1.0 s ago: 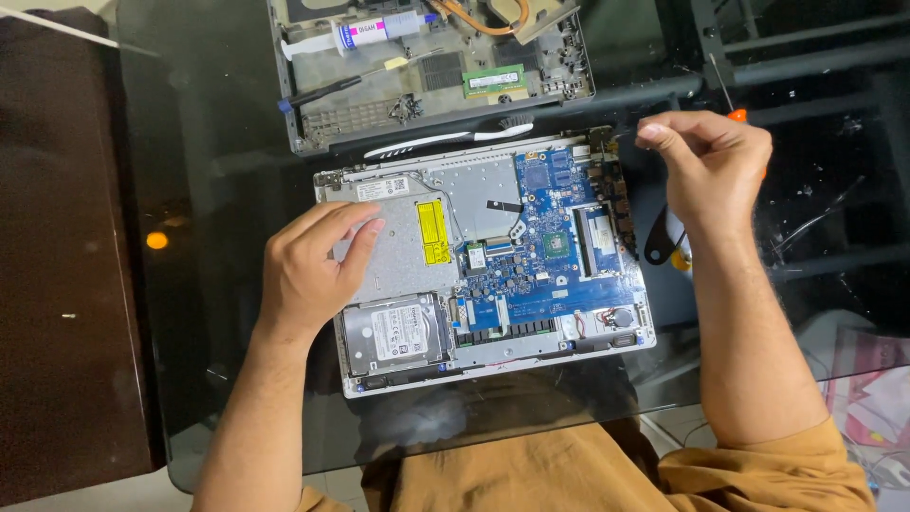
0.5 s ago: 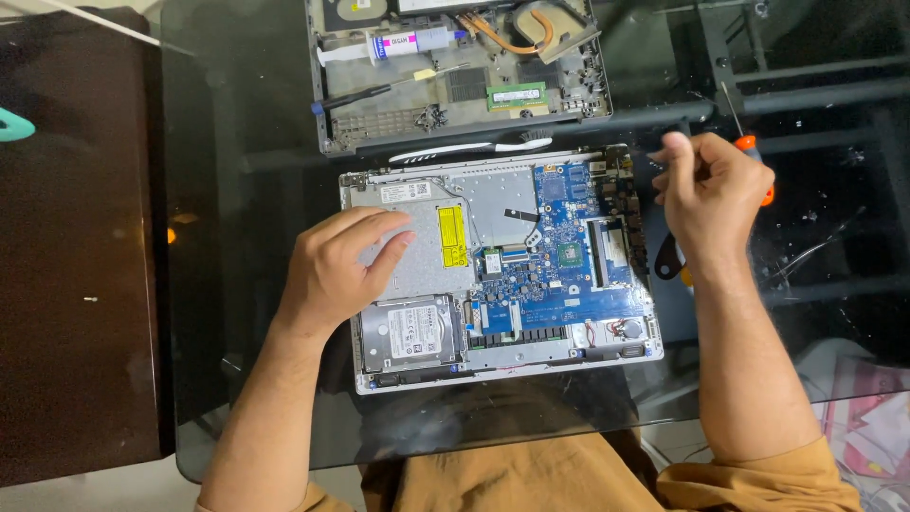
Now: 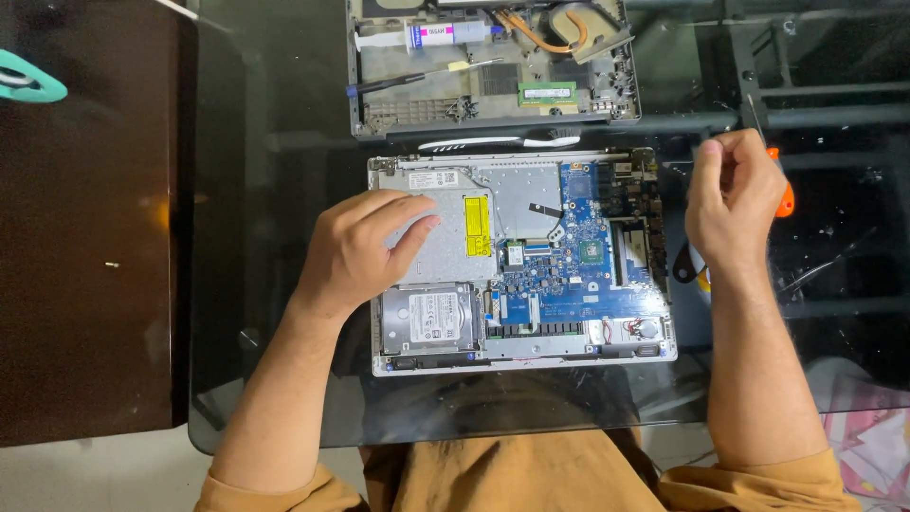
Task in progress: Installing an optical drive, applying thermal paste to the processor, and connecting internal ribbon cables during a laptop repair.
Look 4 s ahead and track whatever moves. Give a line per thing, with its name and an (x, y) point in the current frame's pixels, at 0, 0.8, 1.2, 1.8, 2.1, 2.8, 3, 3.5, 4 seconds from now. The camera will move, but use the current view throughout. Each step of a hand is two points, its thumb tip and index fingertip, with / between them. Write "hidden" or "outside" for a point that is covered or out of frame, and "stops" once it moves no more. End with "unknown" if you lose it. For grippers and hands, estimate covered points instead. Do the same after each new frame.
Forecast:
left hand: (434, 220)/(431, 207) (484, 247)/(493, 217) (504, 252)/(508, 226) (507, 256)/(514, 248) (506, 259)/(510, 254) (474, 218)/(483, 212) (477, 219)/(487, 213) (498, 248)/(506, 247) (505, 242)/(513, 244)
right hand: (704, 144)/(705, 168) (661, 189)/(635, 182) (571, 241)/(555, 235) (567, 240)/(561, 229) (569, 241)/(565, 228) (595, 213)/(592, 210) (599, 207)/(591, 206) (589, 216)/(579, 191) (574, 227)/(570, 205)

